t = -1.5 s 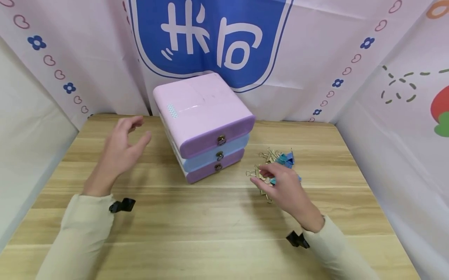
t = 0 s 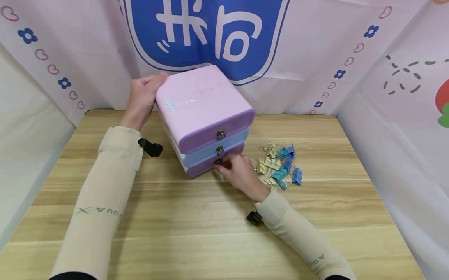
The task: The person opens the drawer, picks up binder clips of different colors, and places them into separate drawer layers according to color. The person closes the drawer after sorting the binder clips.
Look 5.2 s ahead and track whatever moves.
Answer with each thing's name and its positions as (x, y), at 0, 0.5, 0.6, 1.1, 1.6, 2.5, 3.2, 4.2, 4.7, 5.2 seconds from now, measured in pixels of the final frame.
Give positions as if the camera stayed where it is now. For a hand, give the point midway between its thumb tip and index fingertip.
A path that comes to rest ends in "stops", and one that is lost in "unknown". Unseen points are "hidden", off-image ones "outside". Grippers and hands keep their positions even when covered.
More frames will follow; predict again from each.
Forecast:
purple plastic drawer: (213, 163) (212, 163) (211, 162) (211, 162) (215, 164) (219, 169) (222, 172) stops
right hand: (211, 164) (213, 167) (213, 167) (212, 167) (215, 170) (221, 182) (226, 192) (258, 186) (261, 185) (262, 183)

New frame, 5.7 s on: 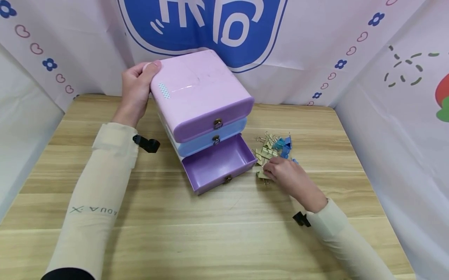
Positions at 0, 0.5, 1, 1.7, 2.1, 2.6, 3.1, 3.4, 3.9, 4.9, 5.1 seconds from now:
gold binder clip: (262, 175) (268, 171) (261, 162) (246, 153) (236, 154) (234, 157) (234, 161) stops
right hand: (258, 171) (261, 166) (257, 158) (240, 150) (231, 150) (231, 151) (232, 153) (243, 151) (251, 152) stops

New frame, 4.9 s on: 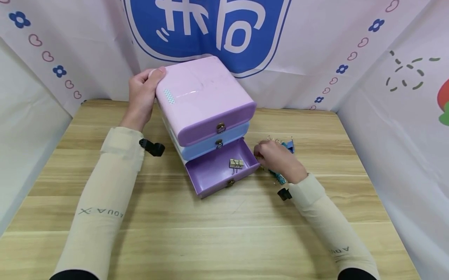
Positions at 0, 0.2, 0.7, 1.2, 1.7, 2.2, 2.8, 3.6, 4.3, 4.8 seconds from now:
gold binder clip: (262, 159) (262, 159) (263, 157) (265, 148) (264, 144) (250, 147) (234, 155) (217, 164) (211, 165) (213, 166)
right hand: (249, 158) (250, 156) (252, 152) (254, 143) (253, 140) (244, 144) (228, 152) (212, 162) (208, 167) (210, 169)

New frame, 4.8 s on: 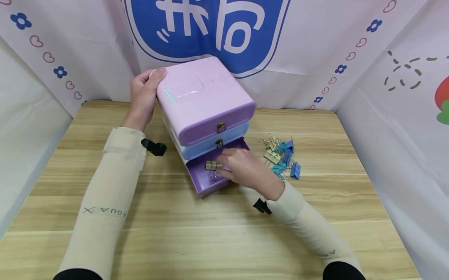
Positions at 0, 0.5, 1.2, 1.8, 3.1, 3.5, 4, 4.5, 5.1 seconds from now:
gold binder clip: (272, 156) (272, 156) (272, 156) (272, 153) (270, 150) (261, 146) (240, 148) (229, 153) (223, 158)
right hand: (210, 168) (229, 165) (253, 158) (263, 157) (266, 145) (259, 144) (236, 144) (222, 149) (218, 154)

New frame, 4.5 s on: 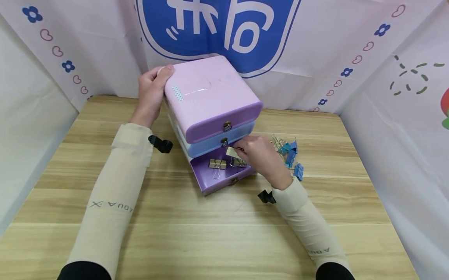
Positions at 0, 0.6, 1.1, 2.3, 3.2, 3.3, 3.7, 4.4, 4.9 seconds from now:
gold binder clip: (277, 143) (277, 143) (277, 143) (277, 143) (277, 143) (277, 143) (275, 142) (272, 142) (269, 137)
right hand: (227, 148) (223, 152) (222, 154) (242, 174) (268, 147) (268, 143) (269, 137) (266, 138) (266, 131)

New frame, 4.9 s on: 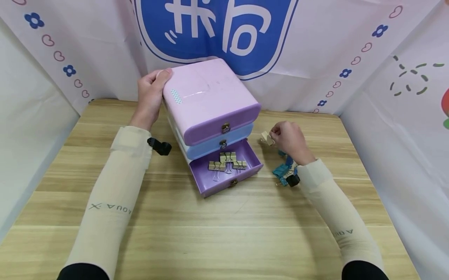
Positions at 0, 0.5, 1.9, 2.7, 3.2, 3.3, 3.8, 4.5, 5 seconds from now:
gold binder clip: (267, 138) (264, 138) (230, 158) (203, 172) (201, 174) (201, 175) (204, 178) (210, 176) (210, 176)
right hand: (265, 133) (263, 136) (227, 152) (201, 166) (198, 171) (199, 171) (202, 173) (232, 170) (235, 183)

